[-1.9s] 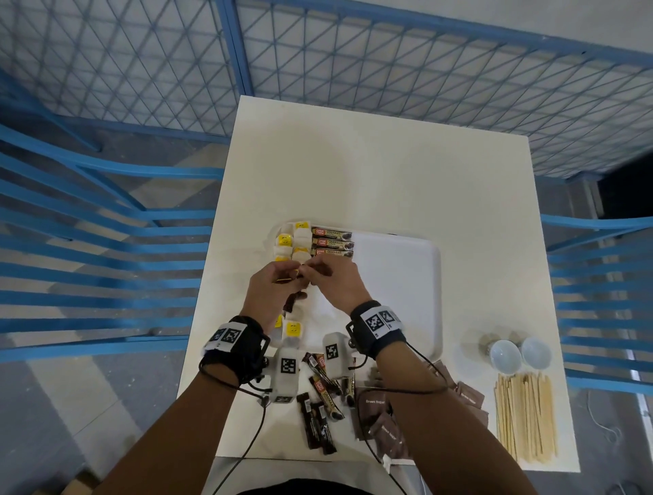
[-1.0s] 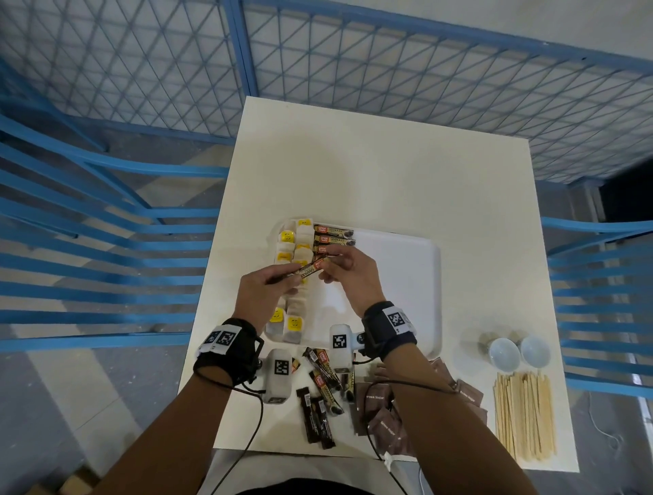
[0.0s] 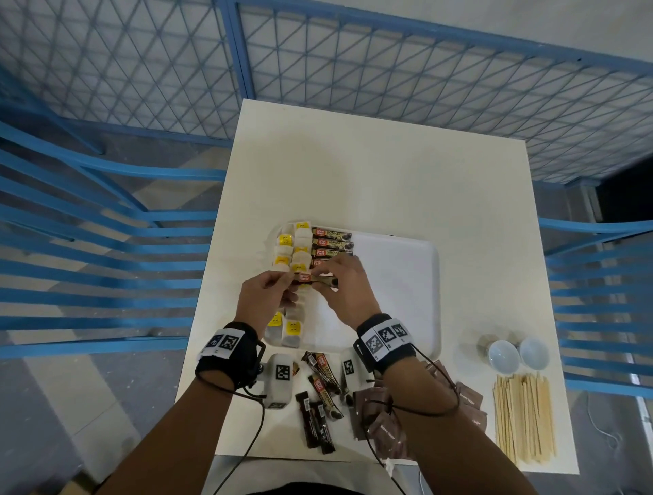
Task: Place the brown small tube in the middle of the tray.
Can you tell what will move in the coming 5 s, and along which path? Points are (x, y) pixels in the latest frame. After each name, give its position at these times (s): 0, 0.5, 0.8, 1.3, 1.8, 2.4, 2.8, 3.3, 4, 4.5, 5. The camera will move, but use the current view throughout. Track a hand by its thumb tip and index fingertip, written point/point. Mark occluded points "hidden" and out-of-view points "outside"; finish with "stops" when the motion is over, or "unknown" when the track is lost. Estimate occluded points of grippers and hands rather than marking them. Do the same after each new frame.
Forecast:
brown stick sachet: (314, 279) (326, 279) (325, 274) stops
brown stick sachet: hidden hidden hidden hidden hidden (309, 367) (317, 364) (317, 367) (319, 367) (318, 343) (312, 306)
brown stick sachet: hidden hidden hidden hidden hidden hidden hidden (286, 384) (277, 377) (281, 331) (278, 321)
left hand: (290, 277)/(292, 280) (285, 283)/(288, 286) (286, 281)/(289, 284) (293, 293)/(295, 296) (300, 372)/(296, 362) (284, 370)/(283, 357) (298, 352)/(298, 365) (290, 372)/(295, 372) (298, 349)/(293, 362) (304, 324)/(302, 336) (283, 298)/(289, 304)
right hand: (315, 283)/(314, 273) (330, 286)/(332, 277) (328, 282)/(329, 272) (331, 288)/(331, 281) (319, 372)/(327, 365) (325, 381)/(320, 364) (329, 377)/(321, 365) (325, 376)/(322, 366) (318, 381)/(330, 364) (311, 350)/(321, 333) (317, 316)/(310, 295)

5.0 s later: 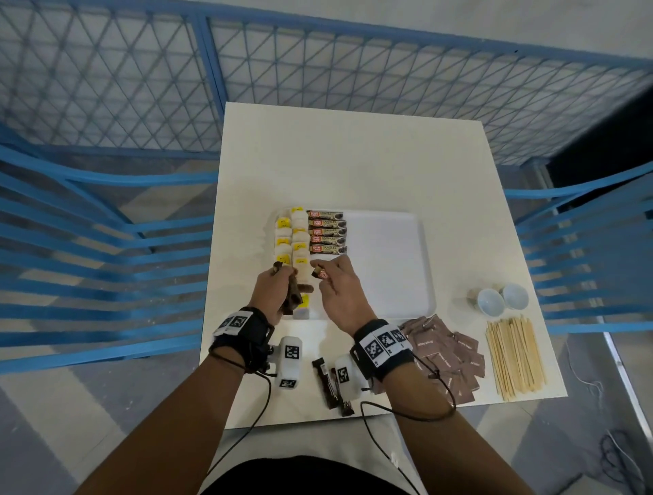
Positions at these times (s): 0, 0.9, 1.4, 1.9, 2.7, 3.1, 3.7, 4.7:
brown stick sachet: (319, 272) (341, 258) (330, 257) (324, 257) (323, 256) hidden hidden (326, 254)
brown stick sachet: (289, 292) (306, 261) (287, 266) (285, 266) (282, 266) (305, 262) (319, 265) (324, 268)
left hand: (291, 271)/(297, 275) (321, 252)/(319, 270) (302, 261)/(306, 266) (283, 268)/(290, 269) (293, 262)/(293, 254) (303, 251)/(300, 246) (300, 260)/(297, 265) (292, 263)/(291, 267)
right hand: (325, 279)/(316, 263) (338, 265)/(338, 256) (335, 264)/(334, 255) (330, 265)/(330, 258) (328, 261)/(332, 251) (307, 258)/(307, 261) (321, 270)/(323, 258) (331, 276)/(332, 269)

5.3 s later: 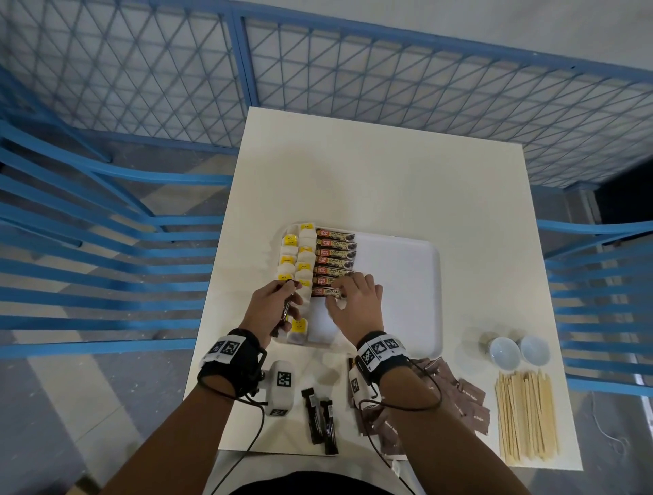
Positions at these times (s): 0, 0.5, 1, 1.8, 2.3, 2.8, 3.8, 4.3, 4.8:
brown stick sachet: (287, 309) (297, 295) (316, 285) (319, 294) (328, 307) (325, 302) hidden hidden (328, 301)
brown stick sachet: hidden hidden (287, 299) (279, 291) (279, 311) (280, 309) (295, 291) (312, 298) (331, 317)
left hand: (291, 284)/(300, 290) (319, 302)/(305, 292) (315, 299)/(310, 292) (301, 284)/(300, 290) (282, 292)/(288, 295) (281, 293)/(297, 293) (298, 285)/(289, 286) (299, 285)/(292, 290) (283, 297)/(285, 310)
right hand: (331, 299)/(335, 289) (315, 287)/(315, 283) (318, 284)/(320, 286) (313, 303)/(316, 290) (330, 316)/(330, 307) (328, 313)/(328, 302) (312, 299)/(310, 294) (308, 304)/(311, 290) (334, 324)/(336, 314)

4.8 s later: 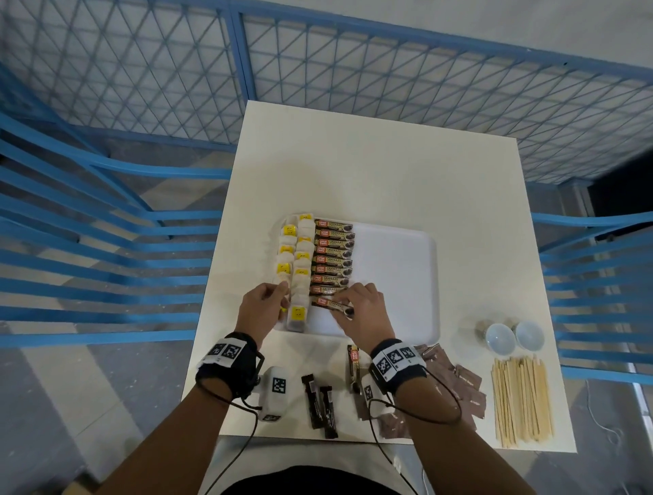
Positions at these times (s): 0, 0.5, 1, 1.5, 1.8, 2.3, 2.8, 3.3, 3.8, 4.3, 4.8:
brown stick sachet: (353, 366) (353, 366) (353, 366) (353, 366) (354, 363) (347, 351) (341, 318) (327, 305) (330, 305) (327, 315) (322, 310)
brown stick sachet: (312, 400) (312, 400) (312, 400) (312, 400) (322, 396) (307, 372) (303, 349) (281, 346) (291, 342) (278, 354) (267, 354)
brown stick sachet: (329, 411) (329, 411) (329, 411) (329, 411) (328, 419) (311, 376) (308, 357) (276, 354) (289, 351) (277, 363) (265, 361)
left hand: (282, 285)/(285, 298) (296, 312)/(294, 319) (300, 333)/(297, 336) (328, 384)/(308, 372) (336, 409)/(311, 376) (306, 389)/(311, 370) (300, 342)/(311, 329) (312, 299)/(310, 313) (309, 297)/(311, 312) (289, 338)/(301, 326) (276, 337)/(290, 324)
right hand: (333, 311)/(335, 301) (329, 314)/(331, 302) (329, 308)/(335, 300) (367, 358)/(364, 353) (346, 374)/(358, 355) (347, 364)/(351, 347) (346, 327)/(343, 312) (320, 308)/(323, 300) (331, 311)/(330, 297) (332, 323)/(332, 315) (324, 323)/(327, 307)

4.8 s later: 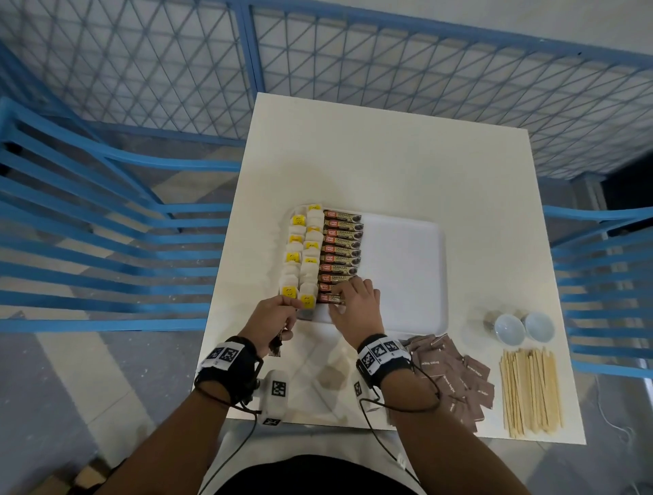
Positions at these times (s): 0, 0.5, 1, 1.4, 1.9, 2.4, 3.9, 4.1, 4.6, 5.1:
brown stick sachet: (276, 341) (289, 328) (305, 310) (308, 297) (320, 297) (334, 313) hidden hidden hidden hidden
brown stick sachet: (274, 347) (286, 337) (293, 326) (286, 339) (286, 342) (286, 344) (307, 309) (315, 301) (316, 302) (322, 298)
left hand: (285, 324)/(299, 312) (300, 312)/(308, 304) (297, 290)/(298, 283) (294, 293)/(298, 290) (304, 289)/(304, 291) (294, 309)/(301, 303) (301, 309)/(306, 282) (303, 296)/(310, 290) (303, 292)/(306, 293) (316, 300)/(315, 298)
right hand: (333, 311)/(336, 296) (332, 305)/(336, 297) (305, 305)/(309, 304) (323, 294)/(315, 294) (323, 305)/(325, 291) (338, 319)/(340, 307) (312, 310)/(310, 324) (325, 299)/(326, 323) (330, 297)/(330, 306) (339, 294)/(335, 294)

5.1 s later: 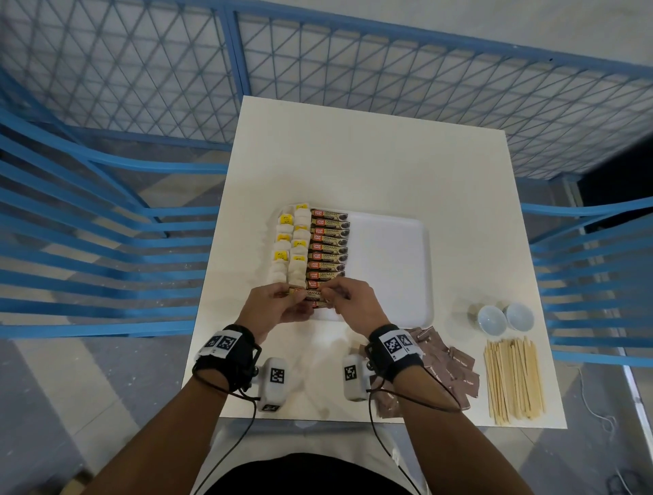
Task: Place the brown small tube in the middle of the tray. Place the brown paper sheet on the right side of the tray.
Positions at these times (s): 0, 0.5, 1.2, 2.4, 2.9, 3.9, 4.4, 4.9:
brown stick sachet: (310, 294) (314, 295) (321, 312) (323, 314) (323, 314) hidden hidden hidden
bunch of brown paper packets: (435, 369) (435, 369) (435, 369) (409, 374) (411, 374) (395, 307) (371, 278) (367, 274)
left hand: (304, 295)/(303, 294) (290, 289)/(298, 294) (287, 310)/(293, 313) (382, 370)/(372, 339) (381, 365)/(374, 341) (370, 301)/(374, 297) (361, 263)/(369, 264) (366, 265)/(373, 264)
right hand: (326, 290)/(323, 290) (320, 300)/(321, 290) (326, 317)/(326, 306) (419, 362)/(425, 346) (416, 369)/(423, 343) (390, 297)/(396, 294) (372, 271)/(376, 272) (364, 273)/(378, 272)

